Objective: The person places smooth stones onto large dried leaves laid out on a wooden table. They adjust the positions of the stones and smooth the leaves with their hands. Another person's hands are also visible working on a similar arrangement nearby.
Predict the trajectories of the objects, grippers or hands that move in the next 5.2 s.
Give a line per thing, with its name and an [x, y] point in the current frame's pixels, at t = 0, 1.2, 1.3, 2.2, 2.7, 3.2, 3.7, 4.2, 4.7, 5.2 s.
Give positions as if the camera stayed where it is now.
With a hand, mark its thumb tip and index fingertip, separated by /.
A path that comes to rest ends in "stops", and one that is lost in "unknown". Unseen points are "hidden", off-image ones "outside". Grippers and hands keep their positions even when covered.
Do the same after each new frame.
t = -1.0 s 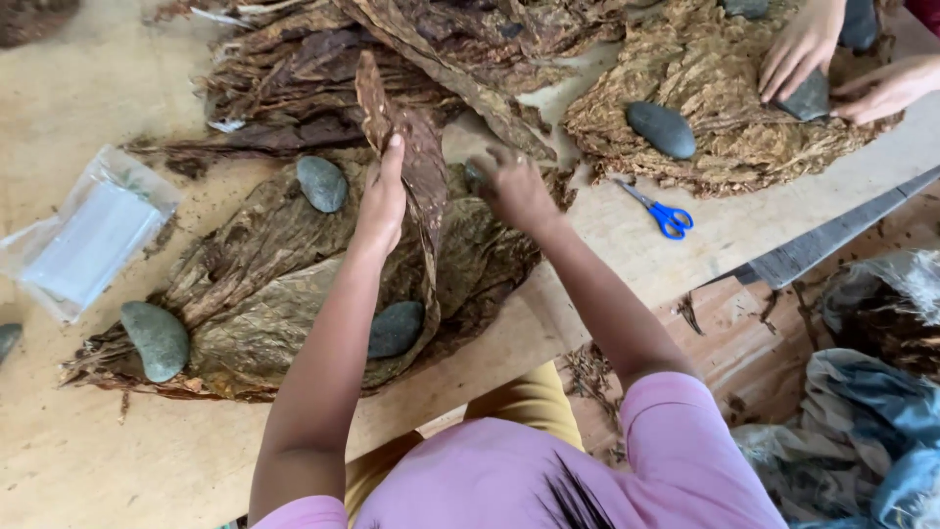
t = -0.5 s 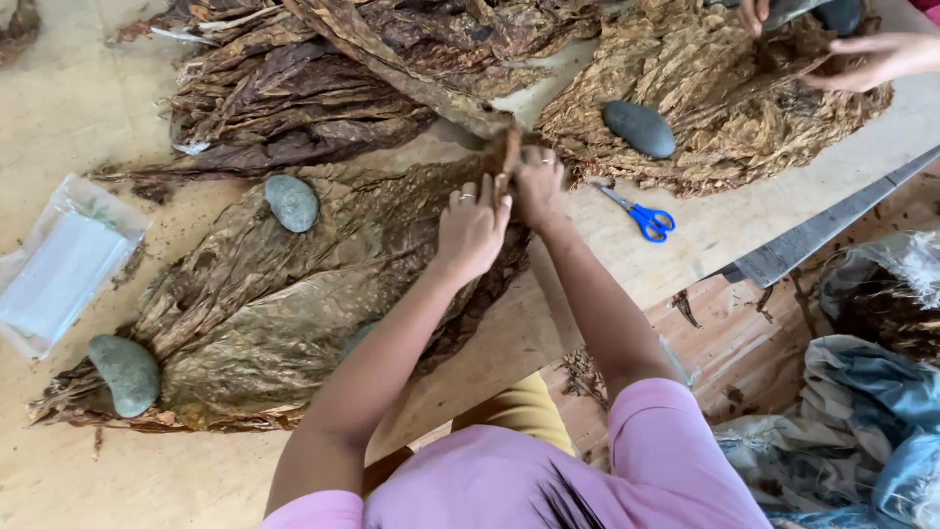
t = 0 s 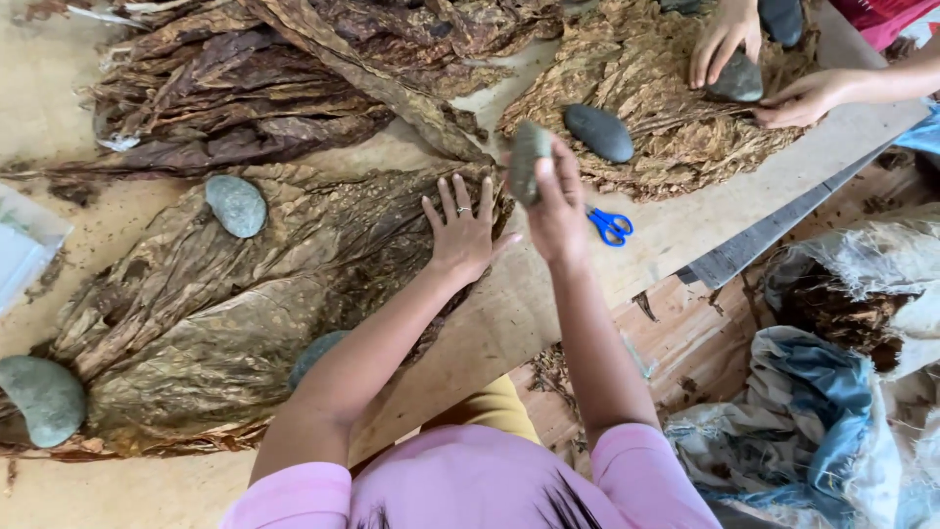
pale green speckled stone: [527, 162] [453, 198] stops
light blue-grey oval stone: [235, 206] [235, 206] [235, 206] [235, 206] [235, 206] [235, 205] [204, 162] [265, 187] [246, 193] [246, 193]
broad brown dried leaf: [272, 287] [295, 301] [293, 302] [284, 298] [252, 301] [230, 305] [202, 307] [179, 309] [126, 345] [126, 345]
left hand: [518, 230]/[480, 185] [320, 180]/[320, 180] [314, 189]/[313, 191] [309, 151]/[305, 152] [208, 140]/[216, 146] [212, 220]/[201, 200] [162, 205]/[165, 198] [178, 202]/[174, 185] [261, 271]/[248, 235] [319, 419]/[320, 381]
right hand: [540, 160]/[545, 132] [451, 216]/[458, 181] [450, 217]/[458, 181] [308, 242]/[318, 176] [268, 215]/[293, 164] [247, 212]/[238, 179] [183, 190]/[184, 143] [267, 205]/[261, 164] [358, 218]/[341, 207] [402, 344]/[394, 323]

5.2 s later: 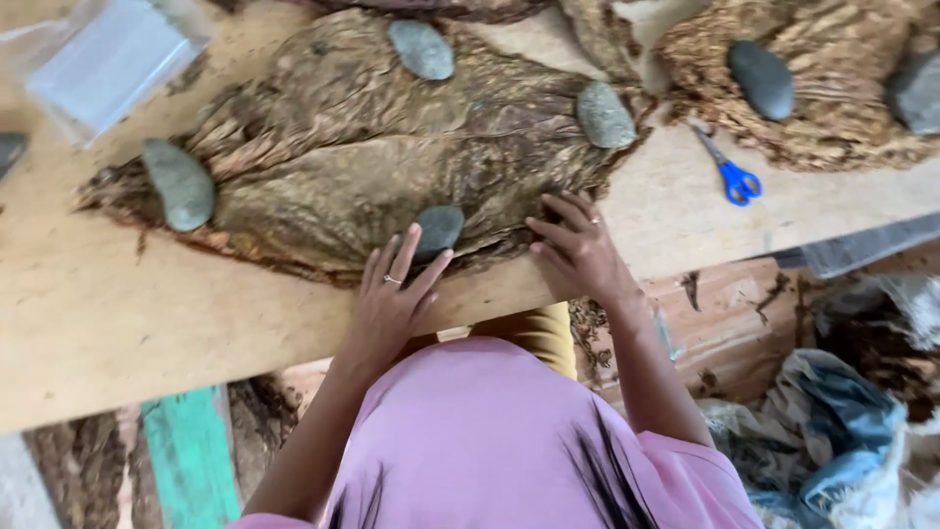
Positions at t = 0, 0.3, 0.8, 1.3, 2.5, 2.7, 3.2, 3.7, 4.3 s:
dark grey oval stone: [433, 232] [430, 232] [433, 264] [450, 247] [430, 251] stops
broad brown dried leaf: [389, 147] [382, 161] [386, 152] [372, 159] stops
long folded dried leaf: [599, 32] [599, 32] [599, 32] [599, 32] [620, 82] [570, 117] [589, 138] [635, 79] [378, 68]
left hand: [436, 290]/[453, 254] [423, 301]/[431, 273] [405, 301]/[412, 291] [449, 264]/[428, 204] [443, 262]/[428, 210] [439, 221]/[439, 188] [561, 111]/[576, 102] [588, 4]/[583, 6] [311, 57]/[327, 74]
right hand: [530, 243]/[529, 221] [425, 250]/[419, 214] [434, 291]/[405, 242] [446, 271]/[449, 203] [709, 168]/[732, 142] [653, 257]/[664, 235] [687, 262]/[702, 247] [625, 215]/[645, 189] [415, 140]/[409, 136]

